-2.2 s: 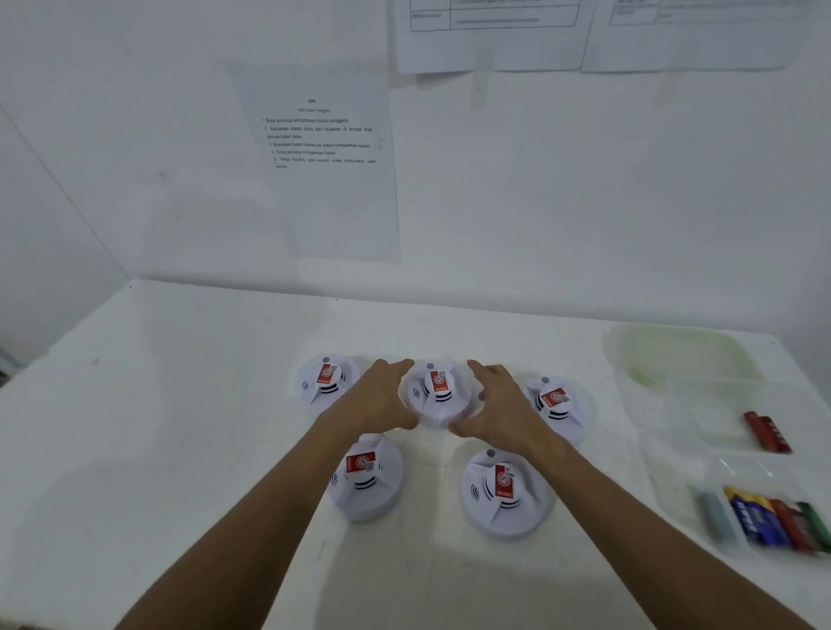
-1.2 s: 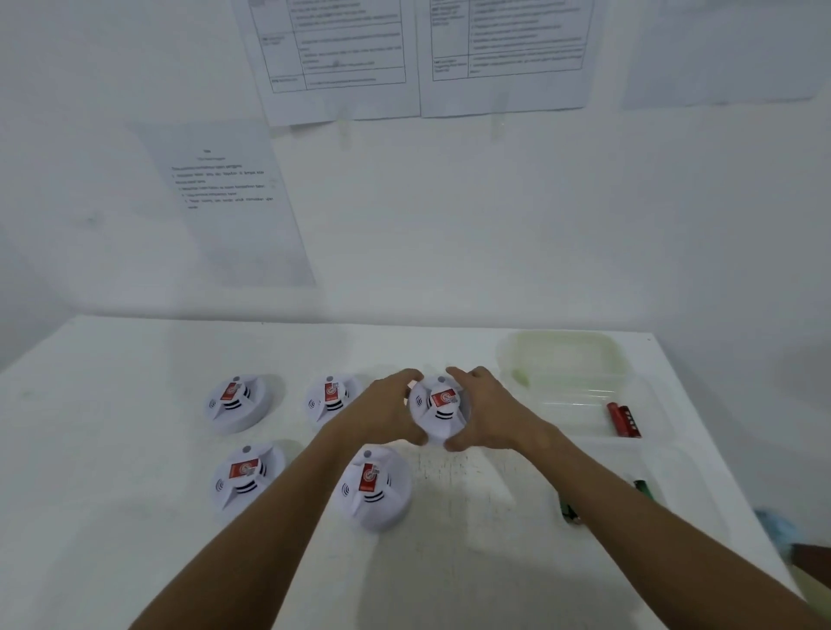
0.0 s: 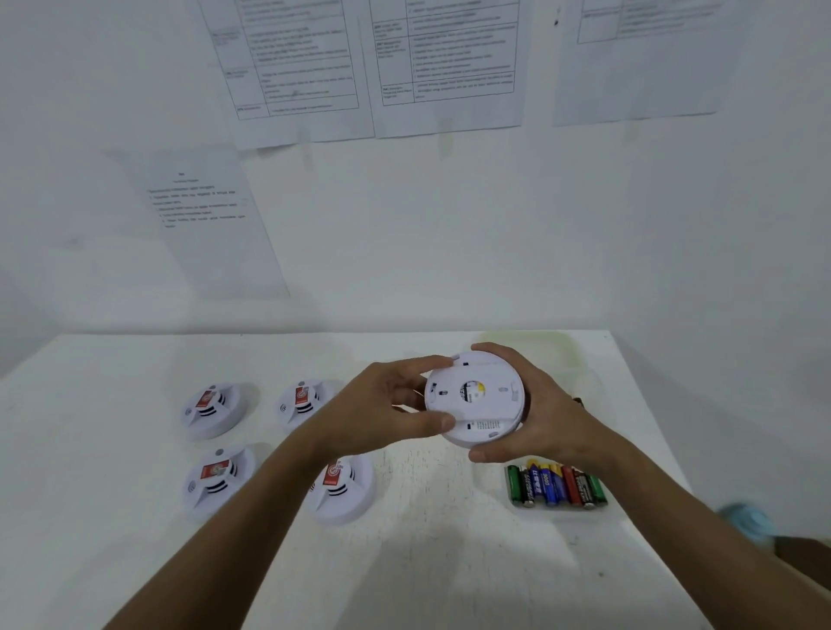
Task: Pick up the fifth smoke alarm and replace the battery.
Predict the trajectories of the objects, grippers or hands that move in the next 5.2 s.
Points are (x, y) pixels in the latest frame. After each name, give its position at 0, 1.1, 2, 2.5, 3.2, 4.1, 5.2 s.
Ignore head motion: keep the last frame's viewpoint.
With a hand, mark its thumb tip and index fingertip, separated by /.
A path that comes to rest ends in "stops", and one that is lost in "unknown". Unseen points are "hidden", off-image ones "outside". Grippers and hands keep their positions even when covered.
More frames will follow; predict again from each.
white round smoke alarm: (475, 397) (487, 412) (493, 425) (534, 427) (526, 441) (510, 441) (629, 412)
white mounting plate: (473, 391) (485, 406) (488, 419) (432, 419) (445, 484) stops
black AA battery: hidden hidden hidden (502, 427) (496, 442) (479, 438) (534, 366)
black AA battery: hidden hidden hidden (517, 426) (510, 441) (493, 442) (611, 408)
left hand: (448, 423)/(457, 362) (484, 442)/(469, 392) (491, 457)/(465, 411) (440, 446)/(410, 420) (475, 444)/(470, 404) (488, 472)/(493, 411) (527, 355)/(531, 362)
right hand: (475, 457)/(466, 359) (490, 467)/(483, 374) (501, 477)/(483, 386) (539, 493)/(522, 390) (535, 510)/(516, 397) (514, 499)/(498, 399) (624, 471)/(623, 378)

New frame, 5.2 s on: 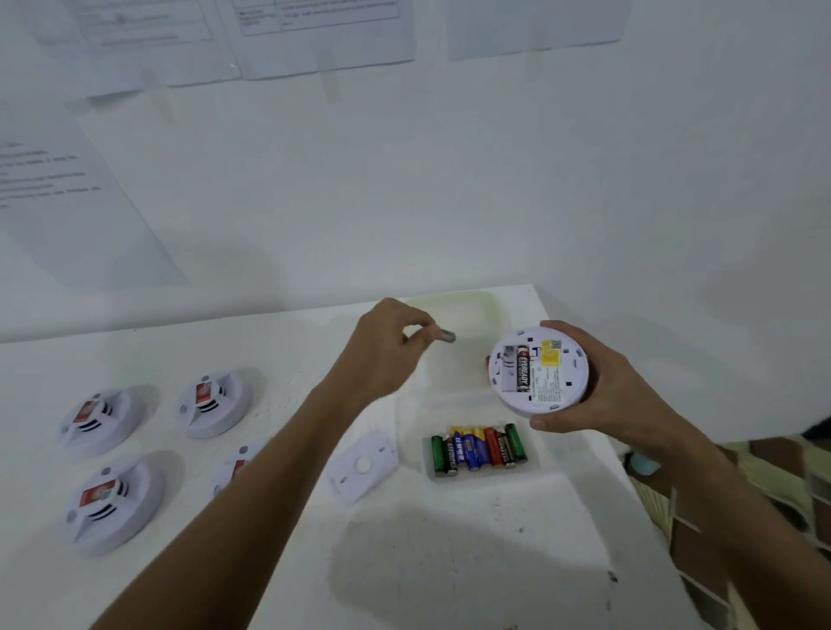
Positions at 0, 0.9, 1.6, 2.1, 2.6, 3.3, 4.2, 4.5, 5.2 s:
white round smoke alarm: (538, 372) (609, 399) (598, 403) (594, 413) (606, 396) (595, 403) (602, 402) (602, 403) (587, 386)
black AA battery: (441, 335) (522, 438) (528, 447) stops
black AA battery: (522, 369) (591, 394) (578, 402) (579, 410) (577, 392) (478, 414) (489, 440) stops
red AA battery: hidden (498, 369) (498, 369) (498, 369) (498, 369) (498, 369) (498, 369) (497, 370) (574, 354)
left hand: (435, 323)/(441, 330) (527, 411)/(525, 414) (578, 422)/(586, 376) (589, 430)/(578, 391) (587, 376)/(556, 371) (496, 419)/(487, 402) (503, 363)/(487, 343) (505, 379)/(489, 361) (579, 367)/(571, 336)
right hand: (535, 431)/(532, 337) (607, 458)/(604, 359) (597, 472)/(592, 362) (595, 477)/(584, 372) (603, 456)/(596, 353) (599, 462)/(589, 362) (602, 463)/(598, 369) (600, 459)/(597, 363) (581, 445)/(576, 350)

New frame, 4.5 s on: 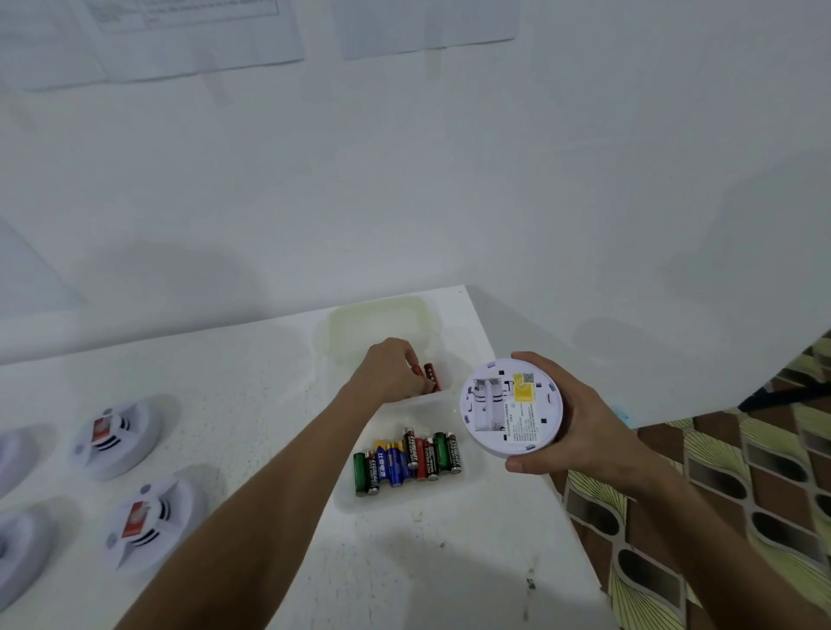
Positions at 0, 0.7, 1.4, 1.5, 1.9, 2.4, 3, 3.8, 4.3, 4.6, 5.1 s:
white round smoke alarm: (512, 408) (494, 393) (499, 391) (500, 393) (502, 384) (514, 393) (515, 403) (351, 421) (290, 441) (290, 443) (351, 440)
red AA battery: (421, 378) (468, 364) (481, 390) (482, 393) (485, 384) (497, 388) (499, 399) (320, 425) (256, 451) (254, 456) (321, 449)
red AA battery: (432, 378) (432, 378) (432, 378) (432, 378) (432, 378) (432, 378) (421, 376) (294, 430) (230, 458) (237, 458) (305, 454)
left hand: (431, 386)/(416, 368) (481, 374)/(472, 343) (476, 446)/(479, 367) (479, 445)/(480, 366) (479, 432)/(487, 367) (434, 363)/(421, 345) (427, 376)/(421, 363) (303, 443)/(310, 420) (258, 474)/(222, 380) (250, 455)/(231, 395) (292, 515)/(258, 451)
right hand: (511, 466)/(506, 368) (488, 454)/(484, 355) (499, 452)/(489, 359) (501, 453)/(490, 361) (501, 443)/(493, 350) (514, 452)/(507, 358) (513, 463)/(509, 369) (353, 489)/(335, 378) (300, 510)/(275, 399) (303, 517)/(276, 403) (363, 518)/(338, 399)

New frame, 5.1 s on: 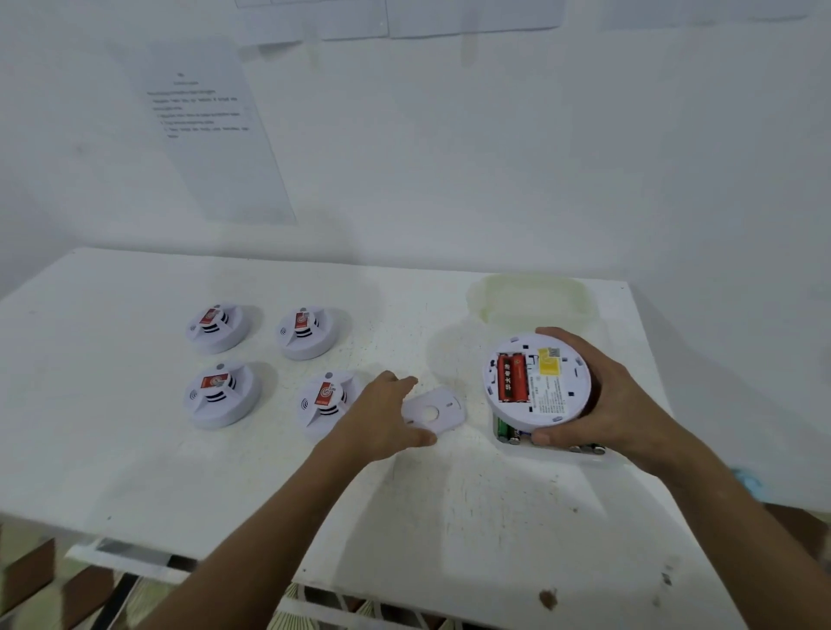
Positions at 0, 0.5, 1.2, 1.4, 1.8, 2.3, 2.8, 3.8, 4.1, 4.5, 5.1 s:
white round smoke alarm: (536, 382) (521, 384) (459, 372) (455, 371) (454, 363) (453, 366) (451, 356) (425, 367) (413, 366) (385, 364) (324, 364)
white mounting plate: (431, 413) (426, 388) (453, 361) (449, 363) (449, 355) (450, 357) (450, 349) hidden hidden hidden hidden
left hand: (440, 435)/(414, 376) (437, 413)/(405, 390) (455, 397)/(447, 335) (452, 396)/(437, 334) (449, 388)/(443, 328) (434, 392)/(447, 332) (411, 393)/(423, 343) (415, 412)/(421, 324) (404, 410)/(410, 329) (371, 404)/(380, 322) (302, 402)/(324, 332)
right hand: (537, 450)/(528, 344) (522, 451)/(514, 347) (460, 433)/(458, 319) (456, 429)/(454, 322) (457, 419)/(455, 316) (463, 421)/(443, 325) (445, 415)/(447, 316) (439, 425)/(431, 323) (424, 424)/(420, 322) (394, 416)/(399, 321) (320, 414)/(343, 322)

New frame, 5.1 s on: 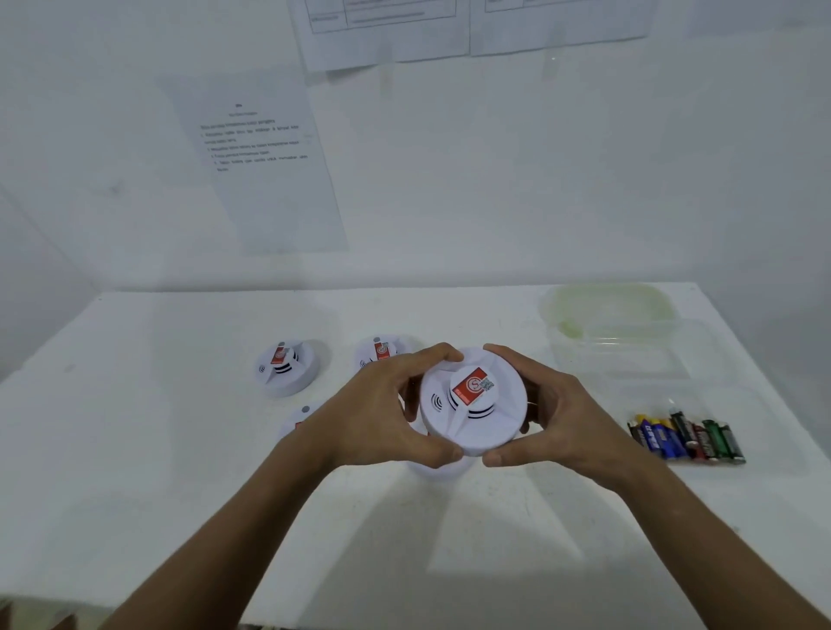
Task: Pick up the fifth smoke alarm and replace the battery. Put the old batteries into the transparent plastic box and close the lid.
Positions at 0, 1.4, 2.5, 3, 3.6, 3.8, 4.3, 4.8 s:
white round smoke alarm: (474, 399) (482, 387) (493, 355) (487, 341) (487, 360) stops
left hand: (460, 445)/(469, 364) (472, 433)/(467, 349) (481, 393)/(481, 317) (485, 376)/(482, 321) (477, 393)/(473, 362) (475, 395)/(467, 366) (566, 308)/(551, 272) (597, 297)/(563, 291)
right hand: (484, 455)/(477, 352) (495, 448)/(487, 341) (503, 406)/(506, 316) (491, 383)/(497, 322) (482, 396)/(497, 367) (488, 395)/(505, 367) (593, 320)/(591, 283) (654, 304)/(655, 278)

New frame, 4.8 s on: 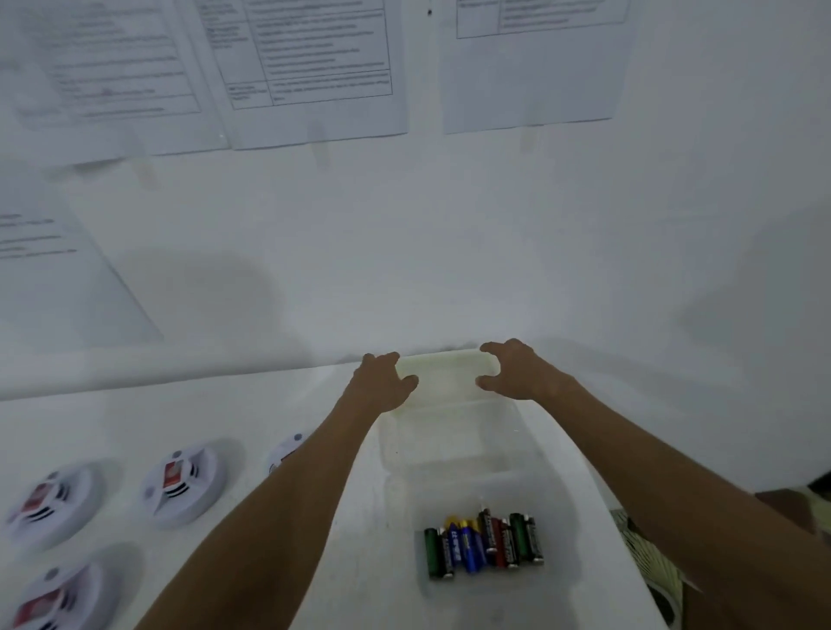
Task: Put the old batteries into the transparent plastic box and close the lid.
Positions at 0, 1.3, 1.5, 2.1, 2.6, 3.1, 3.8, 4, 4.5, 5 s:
clear lid with green rim: (447, 374) (490, 507) (488, 520) (488, 541) (497, 592) (473, 617) (463, 596) (462, 594) (461, 590) (471, 568)
transparent plastic box: (478, 526) (478, 526) (478, 526) (488, 555) (496, 599) (473, 621) (463, 600) (463, 598) (461, 594) (471, 575)
left hand: (420, 378)/(397, 370) (448, 521)/(394, 463) (455, 530)/(399, 475) (451, 555)/(390, 506) (450, 572)/(414, 483) outside/(380, 576) (438, 611)/(372, 551) (434, 605)/(355, 554) outside/(385, 579) (440, 564)/(398, 486)
right hand: (476, 381)/(483, 349) (529, 548)/(555, 457) (531, 560)/(551, 477) (527, 583)/(562, 494) outside/(531, 493) outside/(513, 527) (483, 627)/(516, 520) (483, 623)/(521, 531) (478, 626)/(507, 524) (502, 591)/(519, 479)

